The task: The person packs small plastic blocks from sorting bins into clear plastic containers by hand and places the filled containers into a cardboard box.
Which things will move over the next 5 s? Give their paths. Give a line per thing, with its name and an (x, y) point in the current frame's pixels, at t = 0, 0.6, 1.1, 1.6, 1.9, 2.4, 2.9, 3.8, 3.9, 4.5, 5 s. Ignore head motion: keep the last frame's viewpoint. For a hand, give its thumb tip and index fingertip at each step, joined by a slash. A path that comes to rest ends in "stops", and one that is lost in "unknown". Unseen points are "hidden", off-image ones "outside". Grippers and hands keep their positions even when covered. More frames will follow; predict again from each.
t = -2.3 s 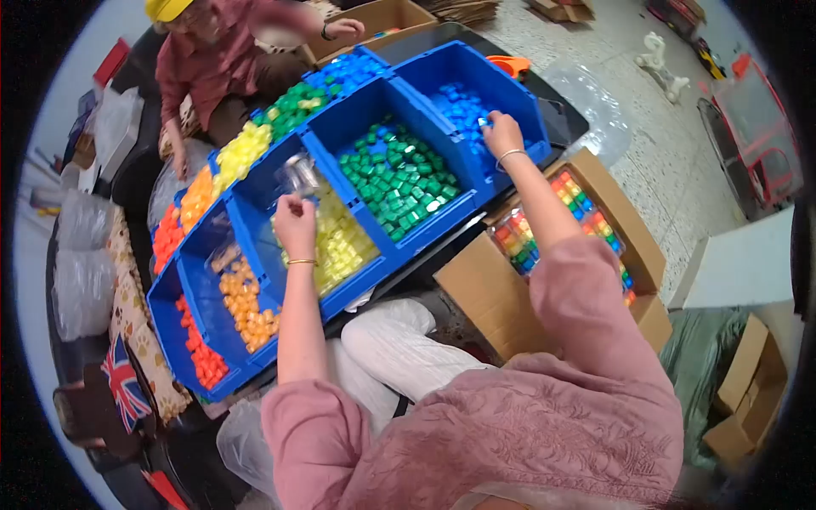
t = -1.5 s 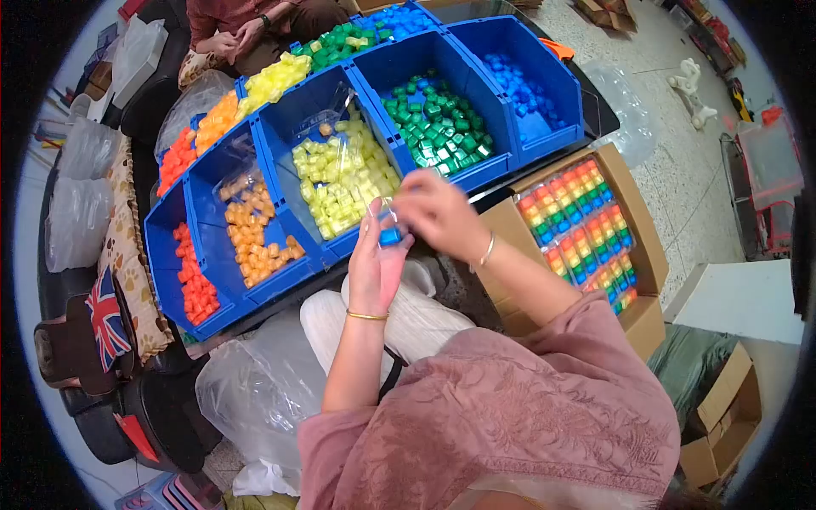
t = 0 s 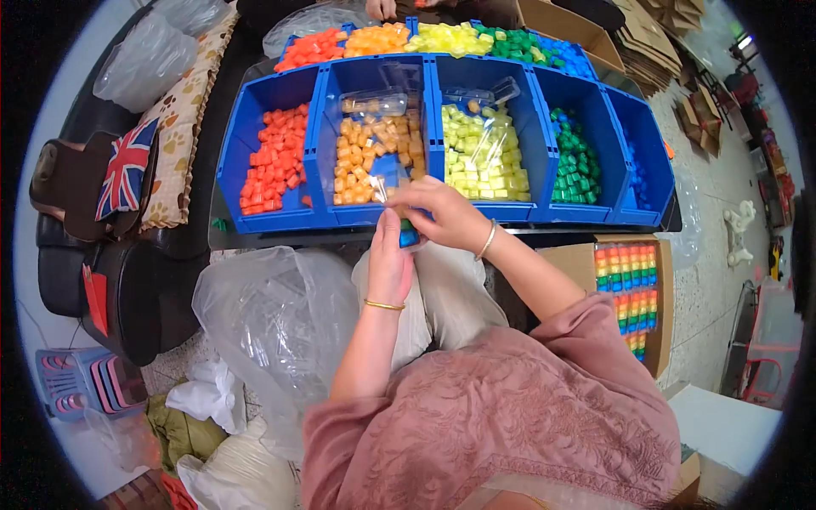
clear plastic container: (396, 212) (345, 243) (301, 253) (295, 256) (295, 259) (306, 249) (313, 251) (306, 249) (306, 251) (299, 256) (281, 270)
clear plastic container: hidden hidden hidden hidden hidden (347, 139) (347, 139) (371, 134) (369, 135) (376, 151) (269, 251)
blue plastic block: (408, 238) (359, 266) (318, 276) (314, 279) (314, 283) (319, 271) (328, 274) (332, 267) (331, 267) (324, 268) (303, 281)
green plastic block: (404, 226) (353, 254) (311, 264) (305, 269) (306, 272) (312, 261) (321, 263) (320, 260) (319, 260) (311, 263) (292, 276)
yellow plastic block: (396, 210) (350, 242) (305, 253) (297, 259) (298, 262) (307, 250) (315, 251) (309, 251) (308, 252) (303, 257) (282, 269)
orange plastic block: hidden (369, 166) (296, 239) (288, 249) (292, 250) (301, 238) (308, 240) (301, 242) (301, 244) (285, 255) (272, 263)
red plastic block: hidden hidden hidden hidden (270, 175) (293, 224) (290, 229) (286, 237) (286, 237) (279, 246) (261, 260)
left hand: (385, 209)/(402, 198) (338, 235)/(343, 222) (287, 242)/(304, 233) (274, 251)/(294, 236) (278, 248)/(294, 237) (285, 228)/(301, 223) (287, 231)/(306, 219) (286, 233)/(301, 215) (289, 234)/(303, 217) (287, 238)/(295, 227) (264, 255)/(273, 237)
right hand: (411, 217)/(396, 207) (381, 177)/(374, 170) (292, 207)/(290, 203) (297, 196)/(298, 195) (283, 190)/(280, 185) (301, 186)/(294, 185) (297, 229)/(299, 224) (378, 146)/(383, 131) (375, 150)/(381, 130) (377, 156)/(386, 144) (287, 236)/(275, 231)

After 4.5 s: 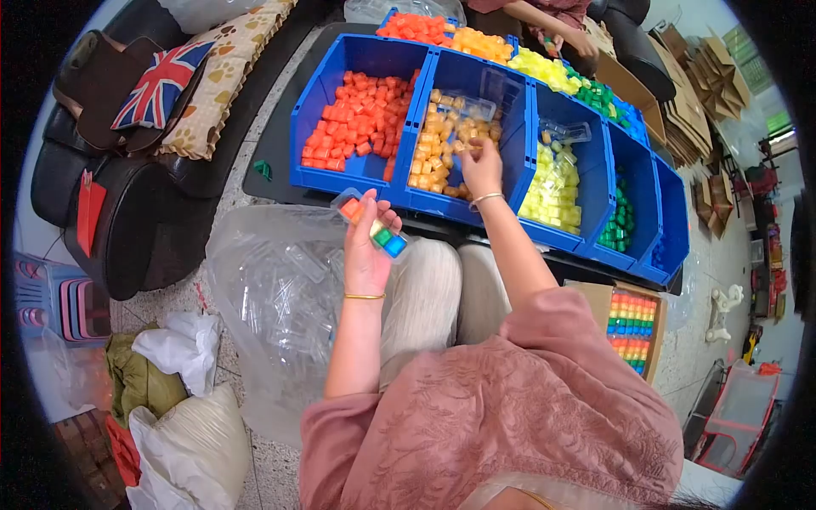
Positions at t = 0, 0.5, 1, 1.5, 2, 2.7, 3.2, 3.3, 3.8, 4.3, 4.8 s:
clear plastic container: (371, 226) (347, 235) (358, 238) (411, 237) (435, 232) (517, 252) (551, 254) (558, 256) (561, 250) (576, 254) (572, 252)
clear plastic container: (462, 148) (353, 210) (365, 216) (428, 226) (454, 224) (538, 247) (569, 252) (576, 256) (580, 250) (594, 251) (591, 250)
blue plastic block: (395, 246) (370, 254) (380, 260) (429, 260) (450, 258) (521, 279) (552, 280) (559, 282) (561, 274) (575, 277) (574, 275)
green plastic block: (383, 237) (358, 245) (368, 250) (421, 249) (442, 246) (520, 266) (551, 267) (558, 269) (560, 262) (575, 265) (573, 263)
yellow plastic block: (375, 228) (348, 235) (359, 239) (413, 237) (437, 233) (518, 254) (552, 255) (558, 257) hidden hidden hidden
orange plastic block: (357, 220) (339, 225) (352, 228) (407, 226) (455, 232) (517, 241) hidden hidden hidden hidden hidden
red plastic block: (351, 209) (326, 218) (338, 220) (395, 215) (422, 209) (513, 227) (550, 229) (557, 231) (561, 225) (577, 230) (572, 229)
red plastic block: hidden hidden (368, 147) (409, 200) (436, 195) (527, 220) (563, 223) (570, 226) (573, 219) (587, 225) (583, 222)
orange plastic block: hidden hidden hidden (451, 157) (466, 196) (529, 236) (562, 235) (569, 237) (573, 231) (586, 235) (583, 234)
yellow plastic block: hidden hidden hidden hidden hidden (575, 190) (576, 247) (568, 250) (573, 243) (586, 246) (583, 244)
green plastic block: hidden hidden hidden hidden hidden hidden hidden hidden (634, 225) (584, 258) (583, 257)
left hand: (366, 203)/(373, 194) (336, 214)/(347, 198) (340, 216)/(359, 202) (403, 214)/(418, 205) (430, 207)/(447, 200) (518, 230)/(531, 230) (557, 233)/(565, 230) (564, 235)/(572, 233) (573, 231)/(574, 232) (588, 243)/(586, 238) (586, 245)/(584, 236)
right hand: (463, 153)/(472, 144) (379, 200)/(367, 191) (378, 169)/(375, 163) (450, 165)/(448, 156) (473, 206)/(473, 197) (573, 207)/(574, 208) (578, 254)/(583, 246) (593, 253)/(594, 249) (631, 229)/(634, 221) (665, 252)/(666, 247) (662, 254)/(662, 250)

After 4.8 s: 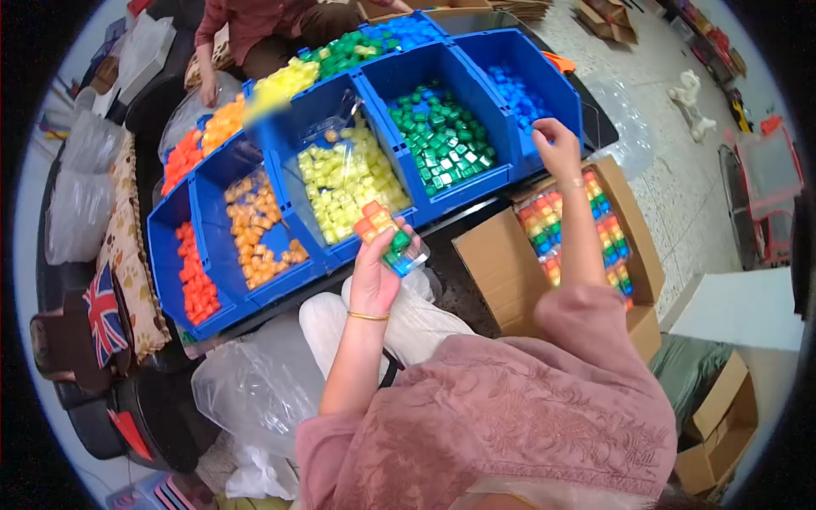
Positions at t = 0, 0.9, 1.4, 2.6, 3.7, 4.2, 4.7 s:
clear plastic container: (383, 249) (336, 269) (355, 251) (385, 248) (332, 276) (305, 293) (263, 332)
clear plastic container: (395, 233) (343, 263) (357, 247) (388, 243) (344, 264) (322, 278) (277, 315)
clear plastic container: (353, 166) (354, 175) (363, 250) (399, 233) (342, 255) (314, 273) (266, 312)
blue plastic block: (403, 266) hidden hidden (402, 269) (350, 295) (323, 311) (279, 342)
green plastic block: (391, 258) hidden hidden hidden (340, 286) (312, 304) (270, 336)
red plastic block: (372, 210) (318, 247) hidden hidden hidden hidden hidden
green plastic block: (400, 241) (346, 269) (367, 255) hidden hidden hidden hidden
blue plastic block: (537, 131) (355, 279) (376, 267) hidden hidden hidden hidden
blue plastic block: hidden hidden hidden (412, 252) (359, 276) (329, 293) (280, 328)
green plastic block: hidden hidden hidden hidden (347, 262) (319, 283) (269, 322)
yellow plastic block: hidden hidden hidden hidden (327, 175) (302, 276) (258, 314)
left hand: (388, 231)/(390, 217) (324, 249)/(336, 240) (340, 240)/(356, 218) (385, 230)/(395, 213) (327, 258)/(336, 241) (298, 280)/(304, 262) (248, 324)/(252, 303)
right hand: (534, 132)/(533, 126) (362, 198)/(353, 191) (521, 126)/(521, 121) (427, 174)/(423, 170) (335, 182)/(327, 178) (310, 271)/(302, 268) (256, 243)/(254, 235)

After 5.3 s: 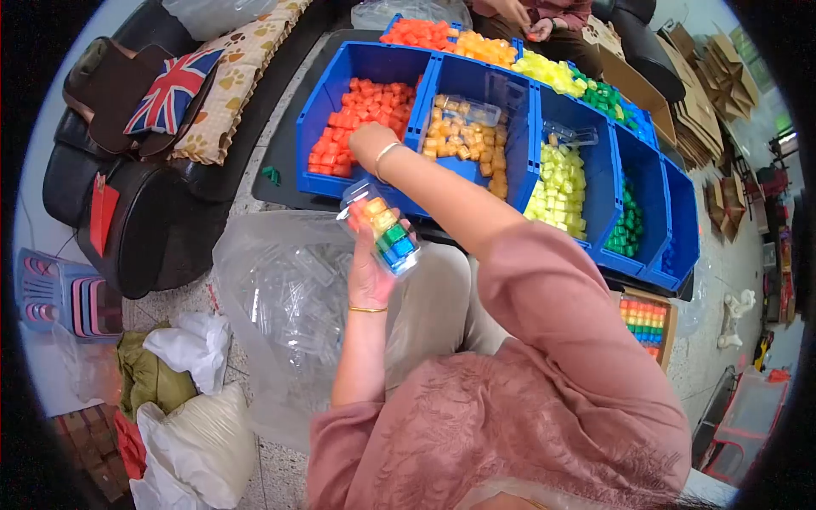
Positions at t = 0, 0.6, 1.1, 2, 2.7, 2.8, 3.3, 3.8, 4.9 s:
clear plastic container: (374, 237) (385, 231) (573, 282) (601, 416) (601, 408) (601, 408) (601, 408) hidden hidden
clear plastic container: (381, 235) (390, 227) (548, 267) (597, 403) (599, 406) (599, 406) hidden hidden hidden
clear plastic container: (383, 222) (395, 221) (587, 285) (613, 405) (613, 405) (614, 404) hidden hidden hidden
clear plastic container: hidden hidden hidden hidden hidden hidden (565, 147) (613, 159) (582, 241)
blue plastic block: (402, 247) (411, 243) (531, 350) (609, 422) hidden hidden hidden hidden hidden
green plastic block: (394, 235) (402, 229) (583, 301) (612, 413) hidden hidden hidden hidden hidden
yellow plastic block: (385, 221) (395, 215) (585, 287) (614, 405) hidden hidden hidden hidden hidden
orange plastic block: (375, 208) (387, 205) (587, 274) (615, 398) hidden hidden hidden hidden hidden
red plastic block: hidden (377, 185) (591, 260) (616, 390) hidden hidden hidden hidden hidden
blue plastic block: hidden hidden hidden hidden hidden hidden hidden (654, 248) (579, 264)
left hand: (359, 223)/(386, 207) (376, 215)/(394, 201) (587, 285)/(576, 258) (582, 433)/(608, 419) (619, 380)/(640, 363) (631, 294)/(638, 284) (564, 139)/(569, 129) (610, 180)/(617, 158) (583, 237)/(586, 230)
right hand: (366, 150)/(362, 147) (392, 191)/(379, 181) (594, 317)/(579, 300) (610, 417)/(614, 404) (610, 415)/(622, 402) (622, 406)/(632, 397) (675, 283)/(676, 277) (648, 253)/(649, 249) (606, 206)/(610, 200)

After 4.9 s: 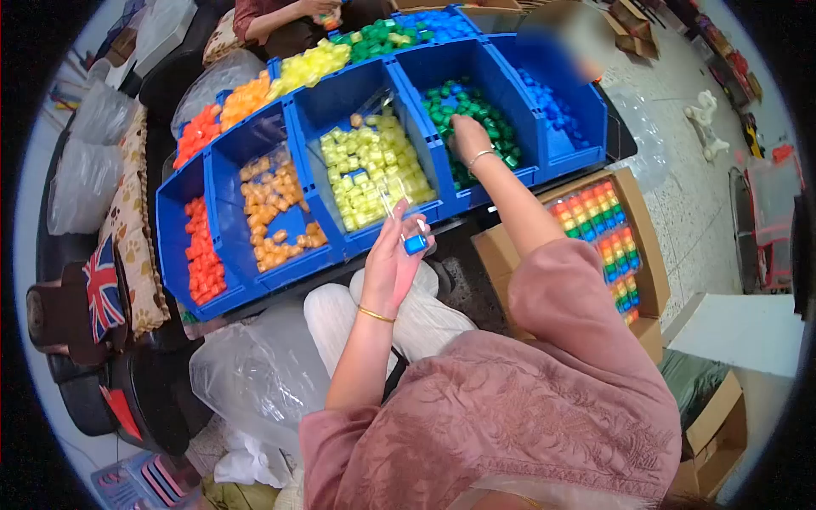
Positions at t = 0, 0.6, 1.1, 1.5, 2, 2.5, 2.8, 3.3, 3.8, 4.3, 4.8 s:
clear plastic container: (403, 219) (405, 197) (370, 245) (334, 255) (338, 255) (331, 277) (314, 304) (316, 359) (345, 335) (364, 335) (345, 315)
blue plastic block: (414, 244) (419, 219) (380, 269) (354, 276) (349, 269) (355, 304) (337, 330) (344, 380) (369, 358) (387, 360) (369, 341)
green plastic block: (455, 121) (440, 246) hidden hidden hidden hidden hidden hidden hidden hidden hidden
left hand: (394, 220)/(406, 201) (394, 196)/(405, 180) (377, 254)/(368, 227) (348, 267)/(340, 244) (349, 272)/(339, 244) (353, 293)/(341, 265) (331, 321)/(316, 290) (334, 375)/(312, 342) (363, 350)/(345, 318) (383, 352)/(364, 318) (363, 333)/(346, 300)
right hand: (454, 135)/(455, 126) (444, 168)/(439, 160) (444, 303)/(444, 303) (442, 273)/(446, 272) (408, 268)/(414, 266) (440, 264)/(444, 260) (447, 262)/(450, 265) (426, 299)/(433, 296) (433, 305)/(437, 301) (439, 301)/(441, 297) (361, 175)/(358, 171)

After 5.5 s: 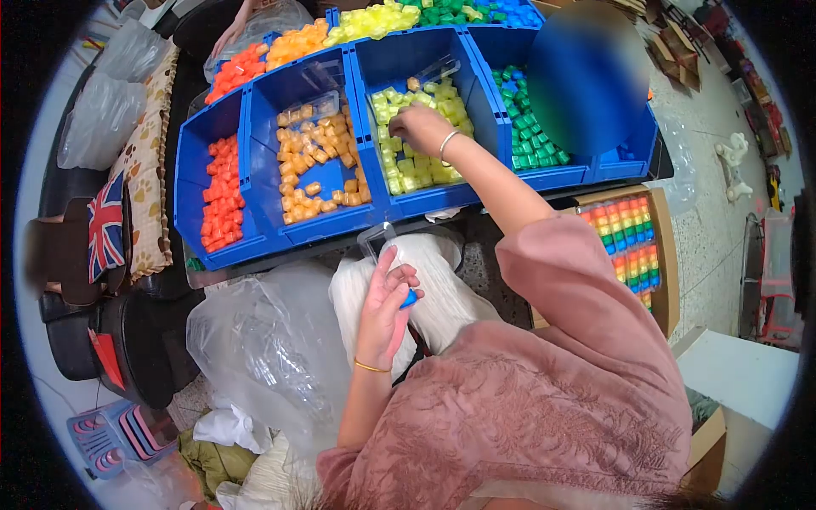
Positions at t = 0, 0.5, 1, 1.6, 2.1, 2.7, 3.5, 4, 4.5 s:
clear plastic container: (390, 266) (392, 264) (393, 266) (390, 265) (390, 265) (389, 267) (393, 264) (372, 267) (351, 270)
blue plastic block: (408, 298) (410, 296) (410, 298) (407, 297) (407, 296) (406, 298) (409, 294) (388, 293) (366, 291)
right hand: (404, 136)/(399, 135) (403, 127)/(400, 127) (410, 147)/(408, 144) (401, 156)/(399, 156) (418, 124)/(411, 118) (398, 117)/(394, 111) (419, 96)/(414, 94) (394, 89)/(393, 91) (474, 213)/(457, 208)

